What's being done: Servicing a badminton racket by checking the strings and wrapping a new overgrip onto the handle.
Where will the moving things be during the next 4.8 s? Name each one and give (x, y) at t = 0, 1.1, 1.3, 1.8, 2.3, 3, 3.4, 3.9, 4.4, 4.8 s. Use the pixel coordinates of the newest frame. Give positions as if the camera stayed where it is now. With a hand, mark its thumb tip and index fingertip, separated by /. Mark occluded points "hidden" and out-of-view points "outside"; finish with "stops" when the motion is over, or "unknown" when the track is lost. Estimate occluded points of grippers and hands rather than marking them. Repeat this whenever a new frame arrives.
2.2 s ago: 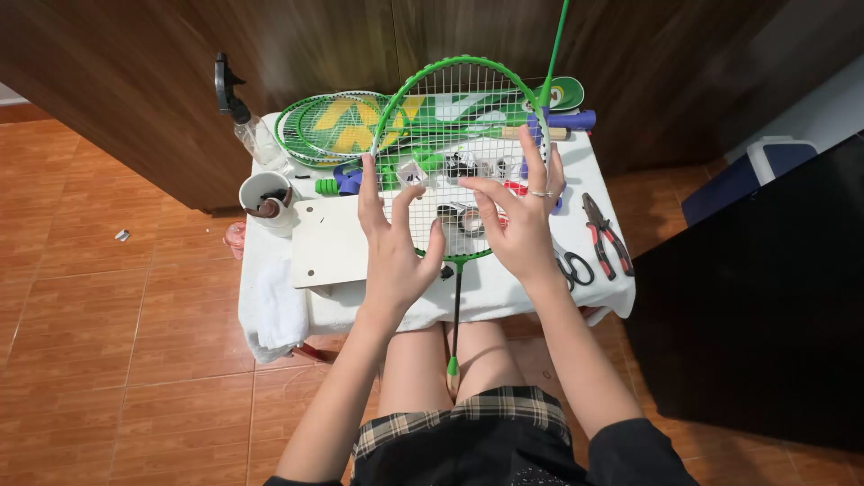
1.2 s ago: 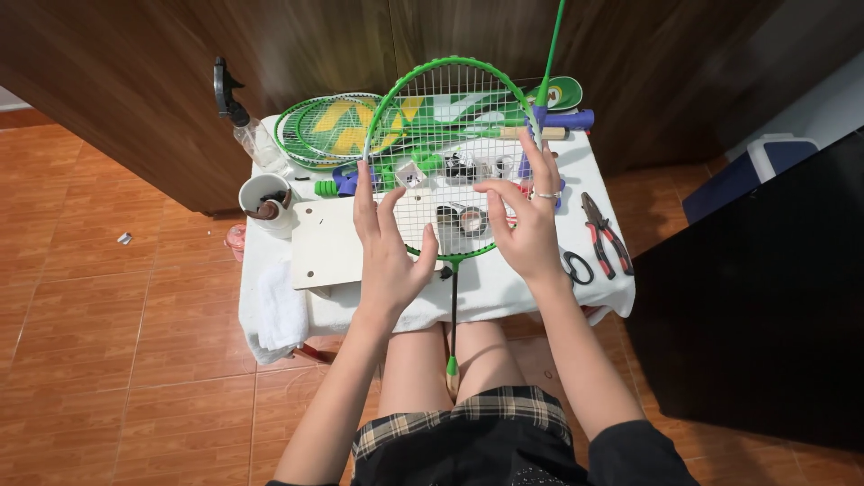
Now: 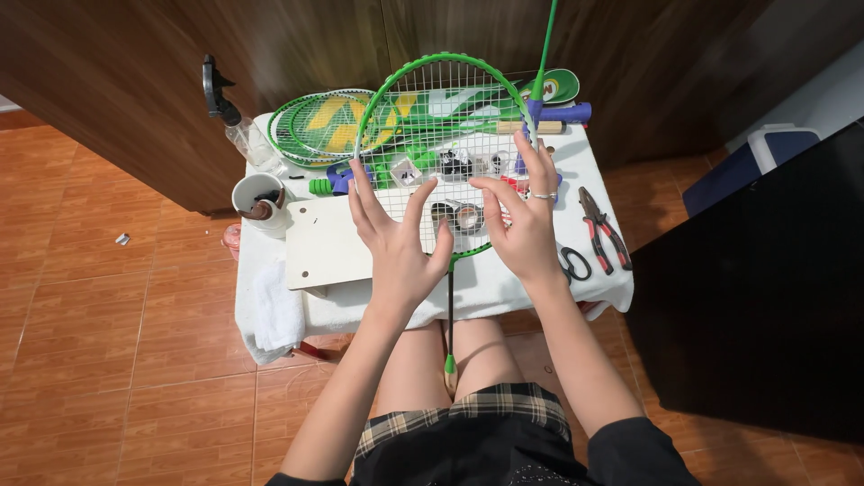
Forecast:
left hand: (443, 226)/(434, 184) (438, 225)/(425, 185) (432, 222)/(420, 184) (437, 228)/(426, 186) (439, 231)/(430, 191) (435, 230)/(422, 190) (438, 230)/(419, 187) (390, 195)/(381, 172) stops
right hand: (484, 195)/(474, 184) (486, 191)/(474, 179) (502, 187)/(490, 178) (495, 190)/(486, 178) (488, 193)/(478, 180) (495, 194)/(484, 184) (506, 186)/(497, 175) (492, 182)/(507, 146) (453, 202)/(441, 193) (450, 204)/(438, 193)

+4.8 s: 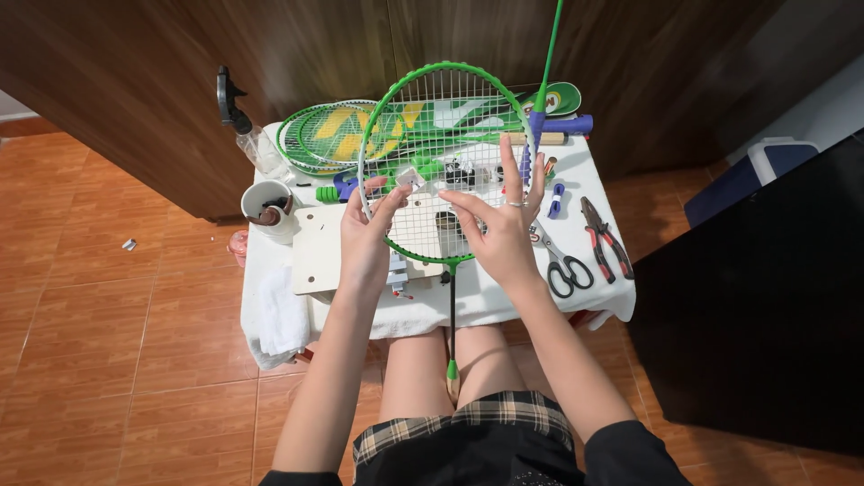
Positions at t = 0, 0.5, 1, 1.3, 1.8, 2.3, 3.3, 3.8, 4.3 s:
left hand: (396, 195)/(385, 179) (410, 200)/(395, 182) (406, 200)/(360, 170) (438, 218)/(424, 194) (443, 223)/(440, 202) (441, 225)/(437, 198) (442, 229)/(445, 199) (415, 239)/(418, 213) (421, 239)/(422, 202)
right hand: (456, 210)/(445, 199) (456, 211)/(443, 199) (478, 197)/(472, 185) (479, 203)/(470, 195) (482, 206)/(475, 197) (490, 203)/(482, 191) (481, 205)/(473, 195) (498, 206)/(490, 200) (471, 215)/(461, 206)

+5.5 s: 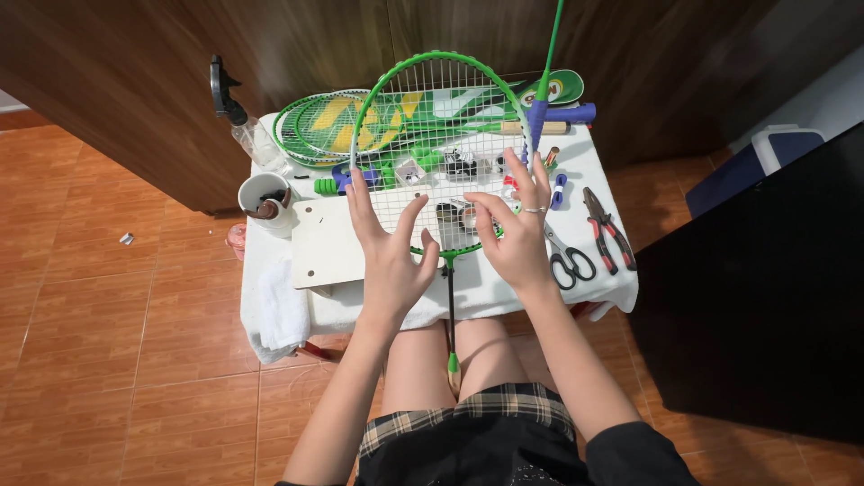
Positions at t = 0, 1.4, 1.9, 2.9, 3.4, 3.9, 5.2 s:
left hand: (425, 234)/(425, 199) (428, 235)/(414, 207) (427, 238)/(417, 200) (419, 239)/(401, 207) (422, 240)/(410, 211) (417, 238)/(410, 214) (421, 243)/(417, 214)
right hand: (477, 208)/(468, 199) (491, 208)/(481, 196) (463, 214)/(453, 202) (479, 211)/(470, 200) (493, 204)/(487, 194) (472, 224)/(462, 215) (463, 220)/(455, 214)

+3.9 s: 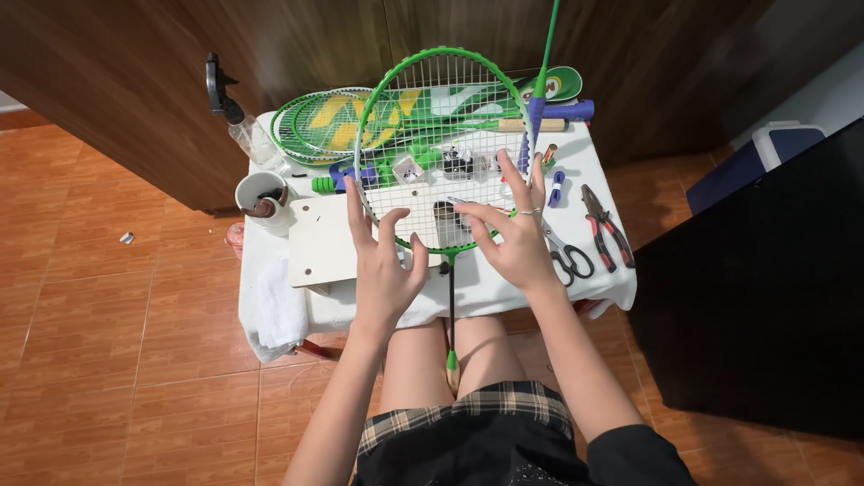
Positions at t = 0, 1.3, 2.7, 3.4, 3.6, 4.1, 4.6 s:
green and white badminton racket with black shaft: (444, 150) (443, 149) (423, 151) (440, 147) stops
left hand: (414, 236)/(407, 212) (418, 241)/(414, 212) (421, 240)/(423, 217) stops
right hand: (470, 221)/(459, 213) (461, 218)/(453, 212) (495, 211)/(487, 202) (472, 221)/(460, 210) (475, 220)/(465, 214) (490, 220)/(480, 213) (486, 220)/(474, 209)

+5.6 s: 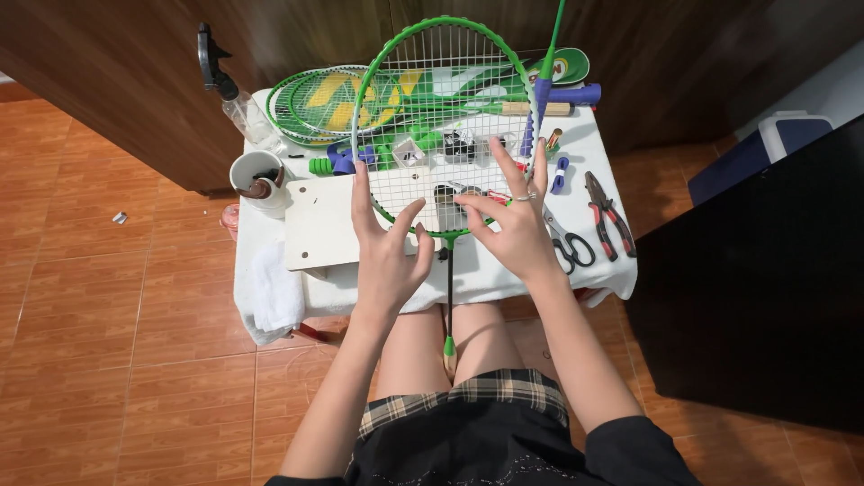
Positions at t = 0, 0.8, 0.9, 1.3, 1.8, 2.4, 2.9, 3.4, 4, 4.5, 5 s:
green and white badminton racket with black shaft: (444, 127) (437, 119) stops
right hand: (469, 211)/(460, 202) (478, 195)/(471, 193) (479, 195)/(469, 190) (478, 197)/(467, 189) (492, 196)/(479, 186) (502, 191)/(493, 184) (466, 205)/(453, 197) (469, 202)/(460, 196) (469, 203)/(460, 197) (482, 199)/(471, 192) (481, 199)/(470, 192)

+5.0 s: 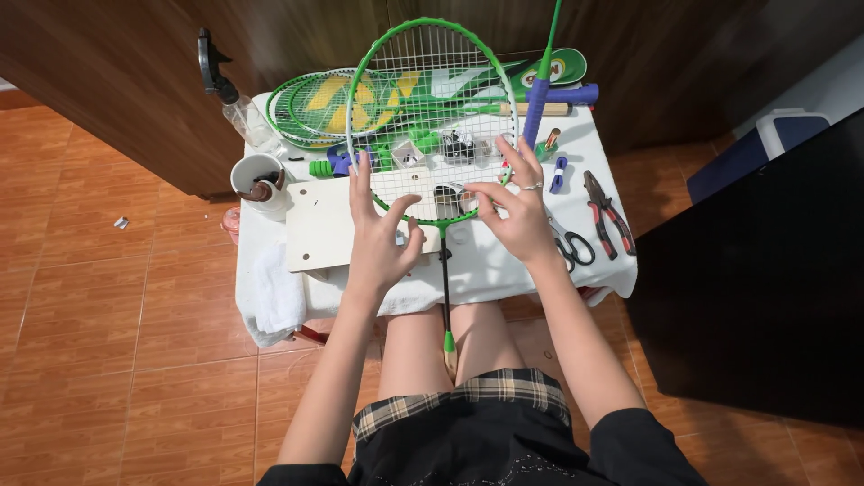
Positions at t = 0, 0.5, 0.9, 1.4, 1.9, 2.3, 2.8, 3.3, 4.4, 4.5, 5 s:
left hand: (411, 224)/(418, 200) (422, 225)/(429, 189) (423, 226)/(431, 189) (419, 231)/(428, 201) (416, 231)/(427, 203) (407, 229)/(418, 208) (404, 230)/(414, 211) (405, 235)/(418, 218) (415, 234)/(426, 213) (416, 235)/(427, 214) (407, 232)/(418, 215)
right hand: (480, 198)/(469, 191) (468, 200)/(459, 189) (464, 198)/(454, 191) (465, 207)/(455, 200) (466, 212)/(453, 202) (474, 207)/(464, 201) (482, 206)/(470, 199) (490, 207)/(478, 205) (465, 217)/(454, 210) (466, 218)/(453, 210) (482, 212)/(470, 206)

